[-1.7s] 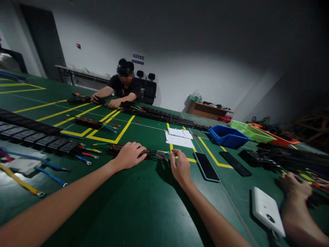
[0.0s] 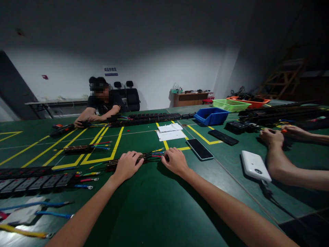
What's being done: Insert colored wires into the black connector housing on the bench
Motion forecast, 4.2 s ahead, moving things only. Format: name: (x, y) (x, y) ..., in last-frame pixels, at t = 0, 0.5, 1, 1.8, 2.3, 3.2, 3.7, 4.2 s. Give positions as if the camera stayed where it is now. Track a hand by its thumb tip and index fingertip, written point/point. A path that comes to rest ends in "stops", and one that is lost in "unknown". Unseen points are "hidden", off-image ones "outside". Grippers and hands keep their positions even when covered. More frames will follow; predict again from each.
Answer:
right hand: (163, 157)/(166, 159) (162, 155)/(164, 157) (166, 150)/(169, 157) (167, 150)/(165, 152) (165, 152)/(164, 148) (170, 152)/(166, 149) (169, 154)/(164, 154) (163, 160)/(155, 155)

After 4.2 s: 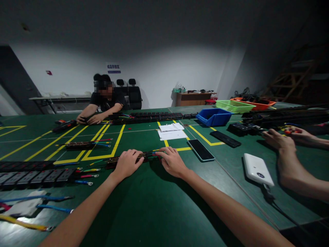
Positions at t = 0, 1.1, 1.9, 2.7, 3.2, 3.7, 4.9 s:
left hand: (144, 157)/(143, 154) (144, 159)/(146, 147) (142, 156)/(145, 154) (141, 155)/(142, 155) stops
right hand: (163, 159)/(155, 154) (156, 163)/(148, 154) (168, 154)/(163, 148) (167, 155)/(162, 153) (162, 151)/(160, 151) (162, 154)/(156, 144) (167, 154)/(161, 149)

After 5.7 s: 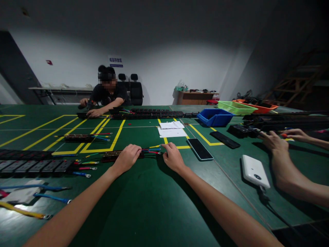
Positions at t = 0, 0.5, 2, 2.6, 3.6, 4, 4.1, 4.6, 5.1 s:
right hand: (166, 153)/(161, 145) (164, 155)/(157, 140) (164, 153)/(161, 154) (160, 149)/(158, 153) (164, 148)/(164, 155) (164, 149)/(164, 156) (164, 149)/(164, 156) (163, 149)/(165, 157) (165, 147)/(165, 153)

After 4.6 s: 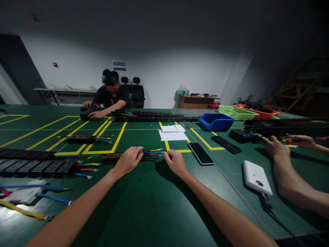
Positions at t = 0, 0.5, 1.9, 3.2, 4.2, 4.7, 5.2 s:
right hand: (164, 152)/(166, 160) (167, 150)/(166, 156) (167, 156)/(163, 151) (166, 156)/(161, 153) (166, 157)/(162, 151) (164, 159)/(159, 156) (164, 158)/(161, 152)

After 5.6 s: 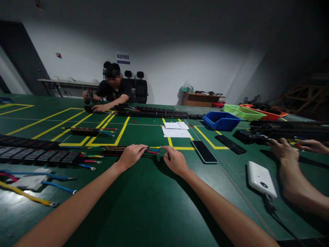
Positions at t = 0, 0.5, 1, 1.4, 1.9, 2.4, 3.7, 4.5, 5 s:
right hand: (166, 155)/(162, 148) (166, 155)/(161, 147) (167, 155)/(162, 152) (163, 157)/(158, 156) (165, 155)/(161, 151) (166, 155)/(161, 150) (165, 156)/(160, 150) (166, 156)/(162, 151) (166, 156)/(163, 147)

